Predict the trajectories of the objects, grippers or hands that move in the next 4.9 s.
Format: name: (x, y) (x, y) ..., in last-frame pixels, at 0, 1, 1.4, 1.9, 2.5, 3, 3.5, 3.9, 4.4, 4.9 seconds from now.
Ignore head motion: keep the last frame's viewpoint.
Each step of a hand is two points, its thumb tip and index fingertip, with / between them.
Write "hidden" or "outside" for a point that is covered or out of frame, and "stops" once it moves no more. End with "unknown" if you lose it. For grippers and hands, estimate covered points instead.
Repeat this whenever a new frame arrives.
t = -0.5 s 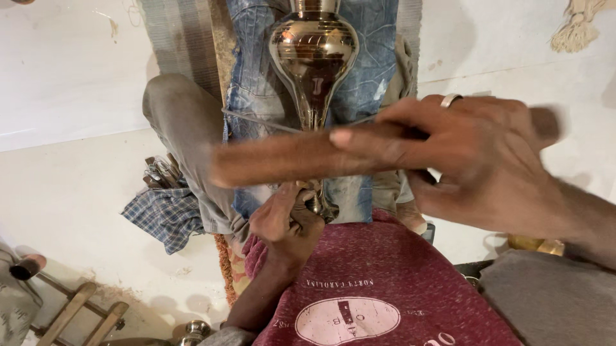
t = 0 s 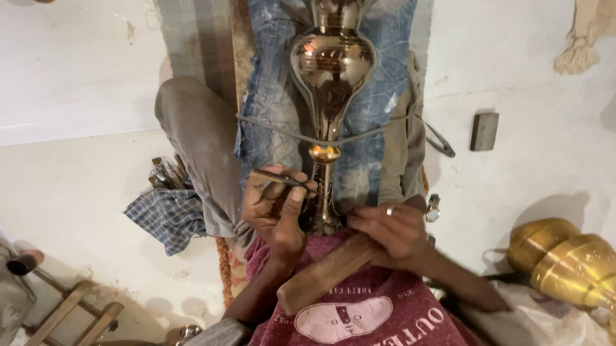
wooden mallet stick: (352, 255) (400, 143) (413, 99) (443, 105) (437, 109) (418, 104) (419, 112) (436, 139) (442, 231) (414, 184)
thin metal chisel: (284, 180) (313, 157) (294, 173) (292, 177) (295, 177) (295, 178) (298, 179) hidden hidden hidden
left hand: (294, 186)/(279, 171) (307, 158)/(319, 146) (303, 158)/(316, 146) (299, 165)/(306, 150) (306, 166)/(311, 148) (303, 169)/(307, 145) (302, 172)/(313, 139) (314, 182)/(334, 155) (333, 177)/(363, 185) (316, 182)/(339, 166)
right hand: (357, 242)/(350, 218) (409, 183)/(415, 134) (447, 131)/(387, 84) (453, 129)/(368, 97) (438, 125)/(371, 99) (454, 121)/(392, 109) (442, 133)/(398, 119) (440, 173)/(434, 139) (416, 225)/(443, 219) (430, 214)/(427, 171)

